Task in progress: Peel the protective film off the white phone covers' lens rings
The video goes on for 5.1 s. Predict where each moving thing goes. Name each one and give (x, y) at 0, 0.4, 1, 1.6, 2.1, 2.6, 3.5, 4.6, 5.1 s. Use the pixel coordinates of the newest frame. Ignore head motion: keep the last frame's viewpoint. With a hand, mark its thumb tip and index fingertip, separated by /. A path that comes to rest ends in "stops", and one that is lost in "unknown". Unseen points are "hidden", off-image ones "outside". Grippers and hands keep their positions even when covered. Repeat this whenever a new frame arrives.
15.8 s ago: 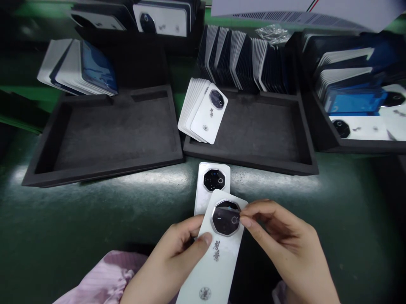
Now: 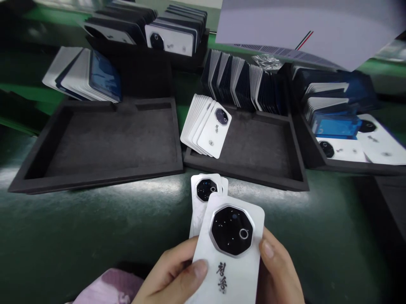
white phone cover with black lens ring: (223, 272) (218, 257) (218, 258) (219, 261) (220, 262) (242, 168) (229, 132) stops
clear lens protective film: hidden (271, 257) (229, 221) (231, 225) (230, 226) hidden hidden hidden hidden
white phone cover with black lens ring: (200, 211) (200, 211) (200, 211) (200, 211) (200, 211) (200, 211) (204, 214) (193, 177) (193, 177)
right hand: (260, 236)/(234, 229) (298, 235)/(325, 218) (252, 221)/(258, 205) (249, 227)/(254, 210) (248, 219)/(249, 203) (253, 156)/(245, 166) (223, 237)/(224, 202) outside unknown

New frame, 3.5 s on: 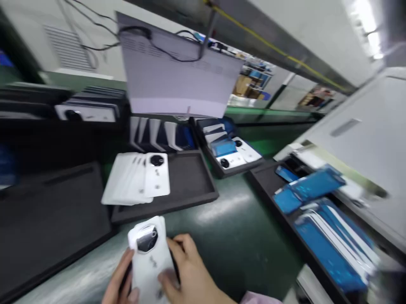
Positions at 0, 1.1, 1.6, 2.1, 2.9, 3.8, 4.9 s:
white phone cover with black lens ring: (152, 266) (142, 229) (142, 229) (154, 261) (167, 272) (170, 300) (172, 303)
blue film-covered phone cover: (318, 182) (319, 176) (312, 185) (301, 199) hidden hidden hidden
right hand: (167, 277)/(164, 239) (322, 174)/(327, 176) unknown

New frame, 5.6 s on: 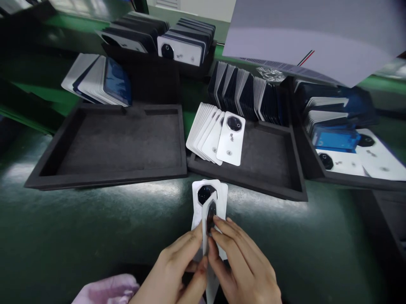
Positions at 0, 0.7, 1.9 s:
white phone cover with black lens ring: (209, 249) (209, 251) (209, 261)
left hand: (197, 263)/(221, 224) (200, 265)/(221, 232) (201, 258)/(212, 233)
right hand: (216, 238)/(209, 234) (217, 240)/(209, 235) (234, 235)/(232, 226)

